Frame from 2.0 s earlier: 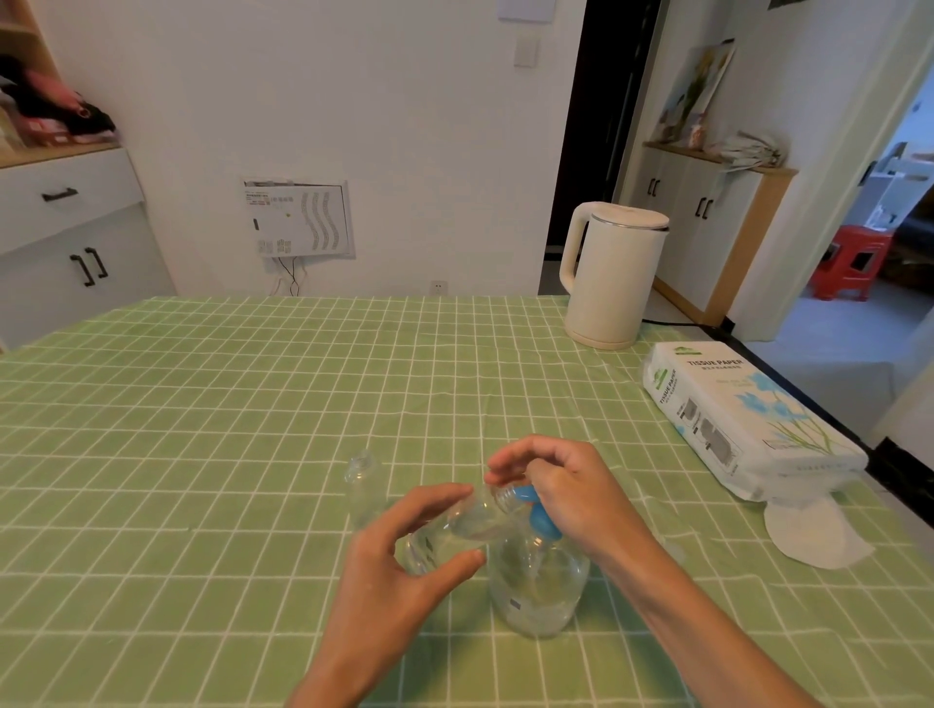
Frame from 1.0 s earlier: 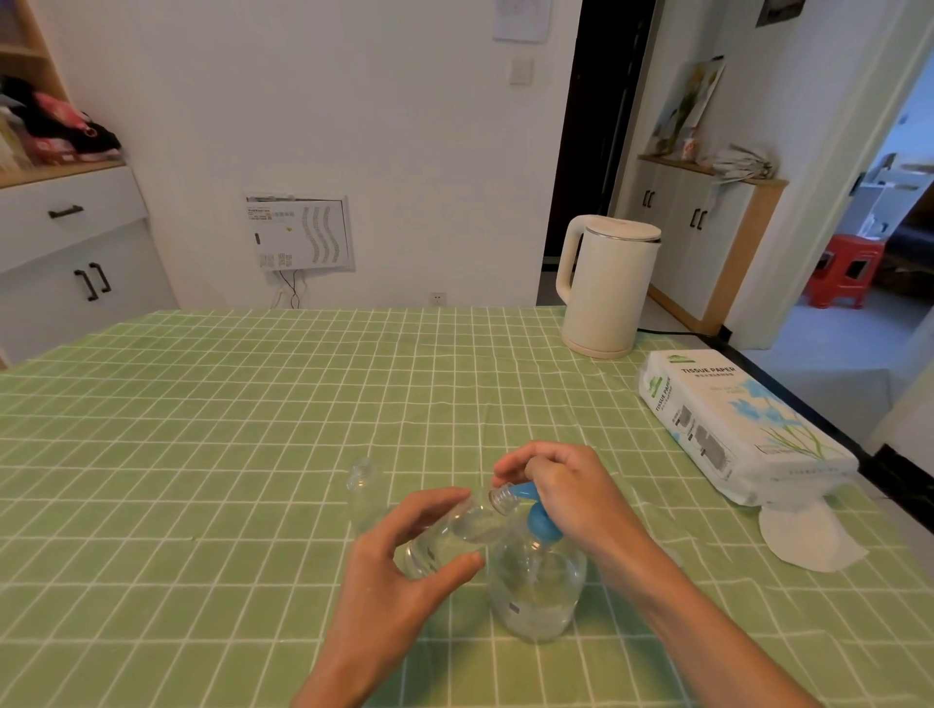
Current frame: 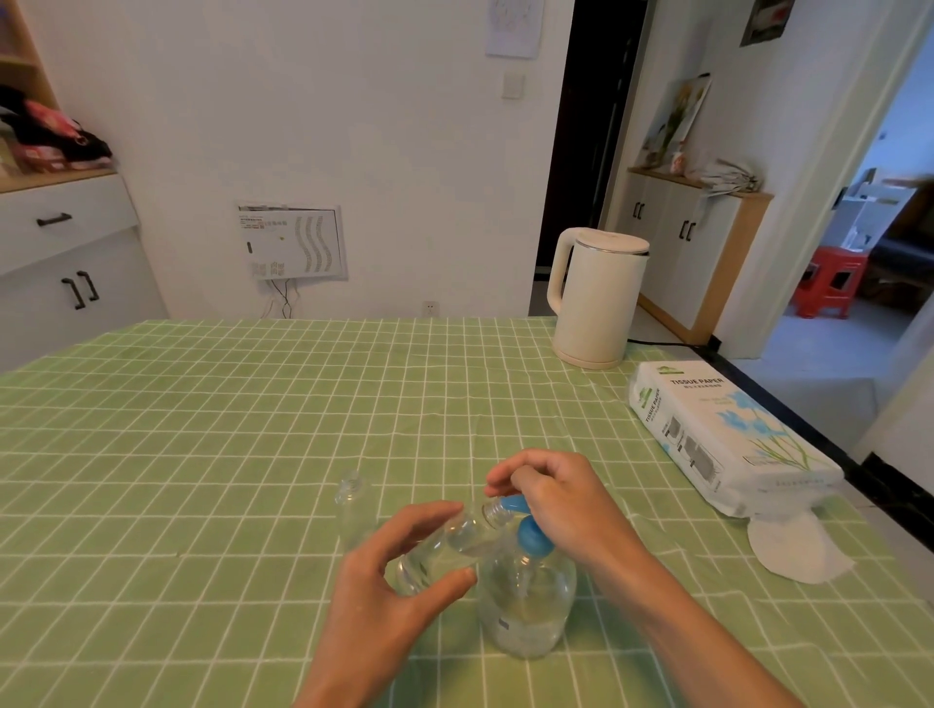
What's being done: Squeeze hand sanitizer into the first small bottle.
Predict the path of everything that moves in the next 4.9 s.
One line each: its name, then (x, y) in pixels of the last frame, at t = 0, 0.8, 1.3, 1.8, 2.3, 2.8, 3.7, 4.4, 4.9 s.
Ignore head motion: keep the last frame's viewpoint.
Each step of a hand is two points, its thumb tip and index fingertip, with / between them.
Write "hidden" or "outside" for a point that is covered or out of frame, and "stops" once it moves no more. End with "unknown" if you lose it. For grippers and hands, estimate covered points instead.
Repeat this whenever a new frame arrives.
right hand: (517, 472)/(484, 481) (522, 473)/(483, 482) (522, 491)/(478, 493) (525, 475)/(484, 481) (525, 480)/(485, 485) (521, 493)/(479, 493) (521, 491)/(480, 493) (521, 494)/(479, 494) (521, 476)/(482, 482)

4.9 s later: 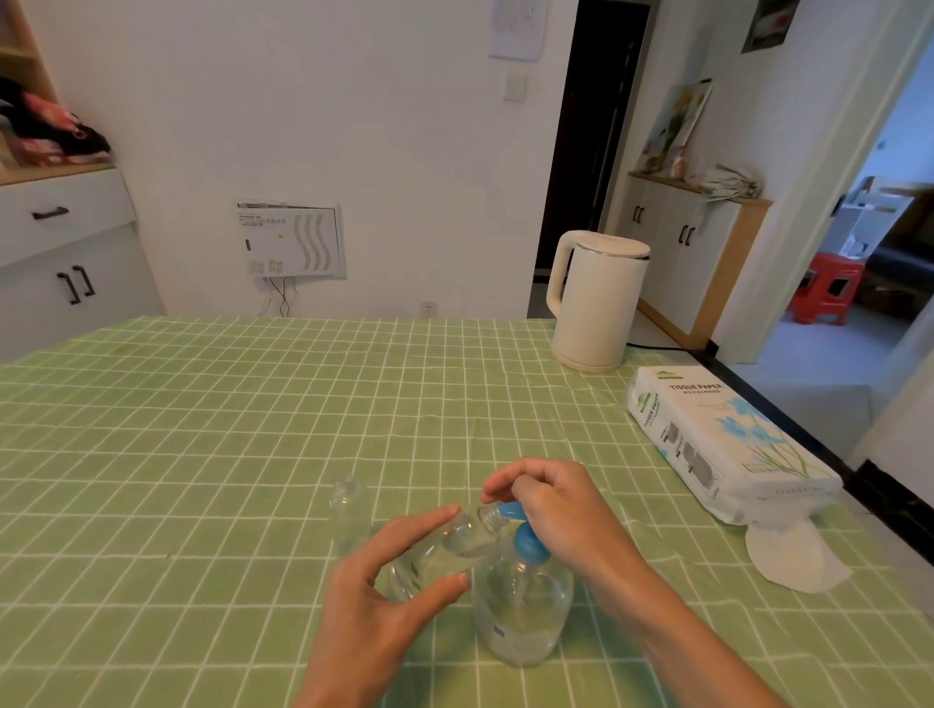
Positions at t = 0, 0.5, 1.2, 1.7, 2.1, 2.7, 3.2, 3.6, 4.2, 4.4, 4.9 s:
right hand: (519, 481)/(479, 487) (519, 492)/(477, 498) (519, 498)/(476, 501) (518, 488)/(479, 491) (515, 496)/(477, 501) (516, 501)/(476, 502) (524, 486)/(484, 477) (518, 498)/(477, 492) (501, 443)/(475, 475) (513, 493)/(474, 488) (510, 473)/(476, 464)

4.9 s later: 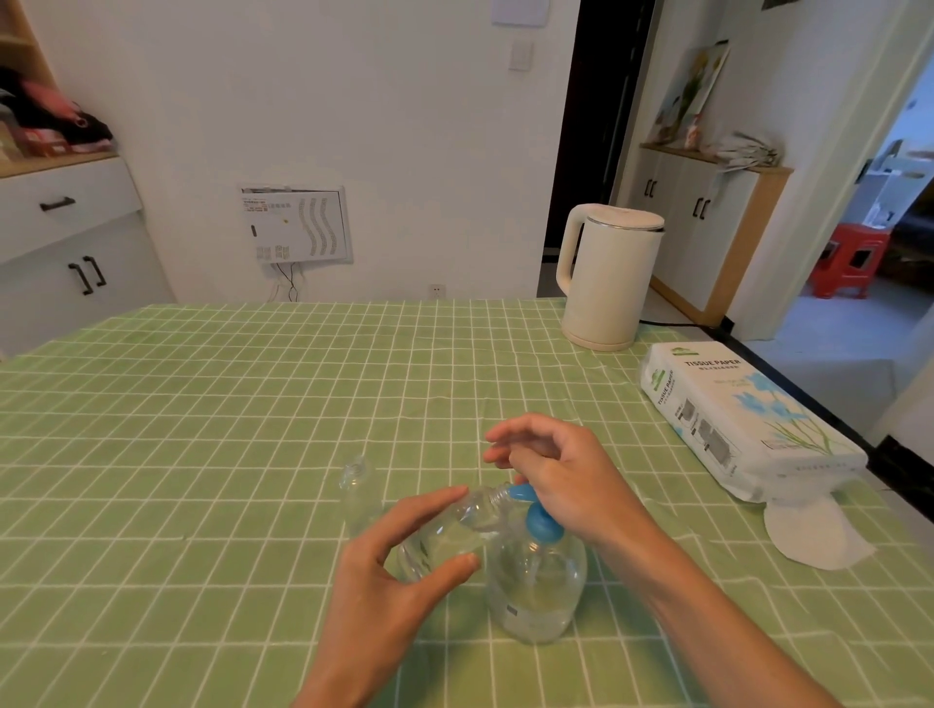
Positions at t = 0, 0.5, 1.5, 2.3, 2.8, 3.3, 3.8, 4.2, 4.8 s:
right hand: (520, 453)/(486, 444) (530, 470)/(485, 457) (527, 459)/(489, 462) (528, 458)/(490, 466) (527, 469)/(488, 474) (529, 461)/(491, 465) (531, 458)/(492, 465) (528, 471)/(489, 473) (531, 459)/(492, 470)

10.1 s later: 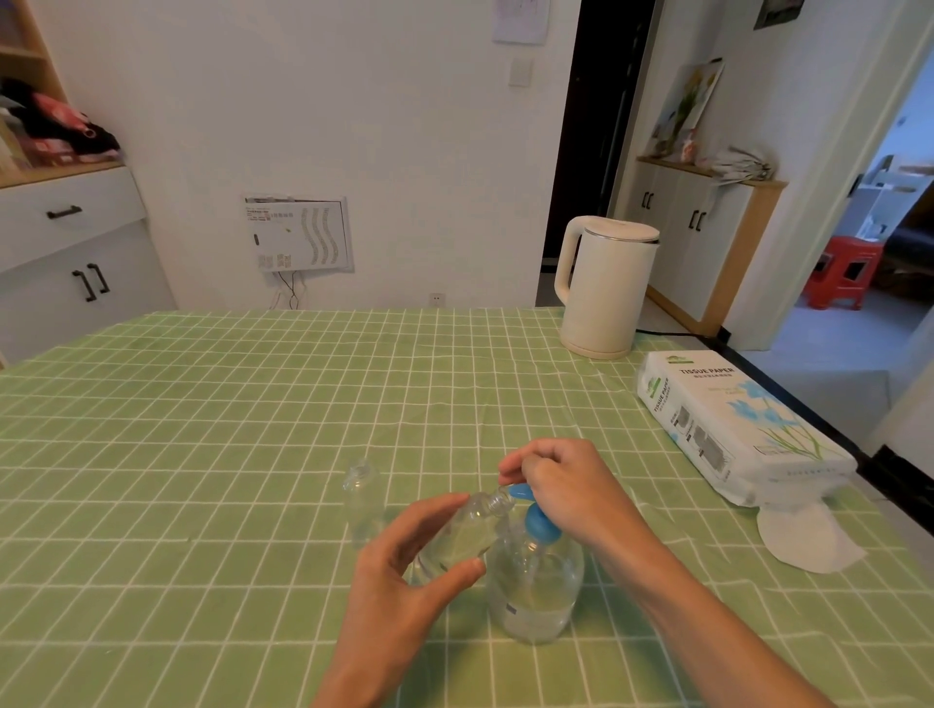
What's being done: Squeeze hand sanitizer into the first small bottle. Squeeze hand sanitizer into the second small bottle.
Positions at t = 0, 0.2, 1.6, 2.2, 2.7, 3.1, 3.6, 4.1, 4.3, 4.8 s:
small clear plastic bottle: (463, 537) (465, 536) (463, 536) (462, 538) (432, 523) (305, 522) (269, 513) stops
left hand: (490, 569)/(474, 499) (493, 573)/(477, 502) (492, 570)/(476, 498) (495, 578)/(477, 502) (458, 564)/(437, 489) (325, 553)/(302, 488) (277, 536)/(266, 489) (300, 517)/(250, 448) (402, 531)/(331, 448) (396, 511)/(379, 468)
right hand: (528, 465)/(494, 474) (529, 471)/(492, 475) (525, 463)/(493, 475) (529, 465)/(493, 475) (530, 405)/(494, 449) (542, 421)/(491, 461) (538, 432)/(480, 468) (539, 426)/(483, 467) (535, 423)/(483, 469) (563, 469)/(500, 511)

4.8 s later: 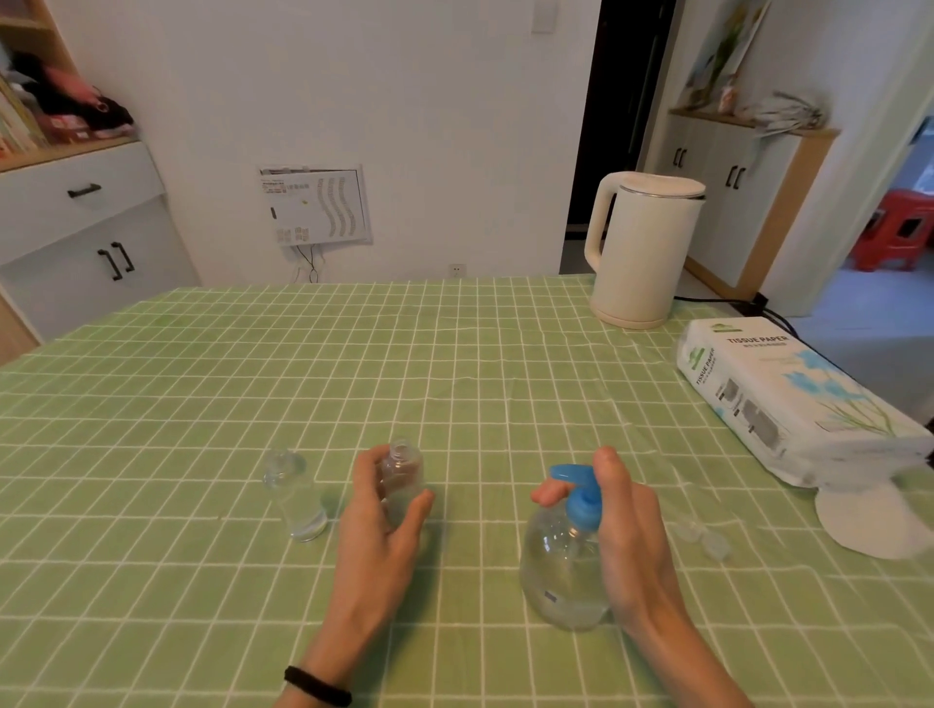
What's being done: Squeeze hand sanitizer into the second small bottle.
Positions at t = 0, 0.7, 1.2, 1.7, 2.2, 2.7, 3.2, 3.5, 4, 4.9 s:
small clear plastic bottle: (401, 485) (499, 504) (499, 512) (491, 517) (491, 514) (488, 523) stops
left hand: (426, 491)/(406, 448) (529, 526)/(517, 459) (530, 533)/(515, 452) (527, 541)/(503, 483) (528, 538)/(504, 480) (528, 547)/(501, 485) (527, 554)/(504, 491) (528, 551)/(504, 494) (528, 557)/(504, 493) (528, 560)/(505, 496)
right hand: (610, 452)/(538, 495) (606, 452)/(541, 491) (604, 456)/(538, 487) (602, 454)/(544, 502) (601, 458)/(546, 504) (599, 459)/(538, 496) (589, 467)/(545, 516) (595, 461)/(535, 509) (592, 466)/(550, 520) (593, 464)/(547, 518)

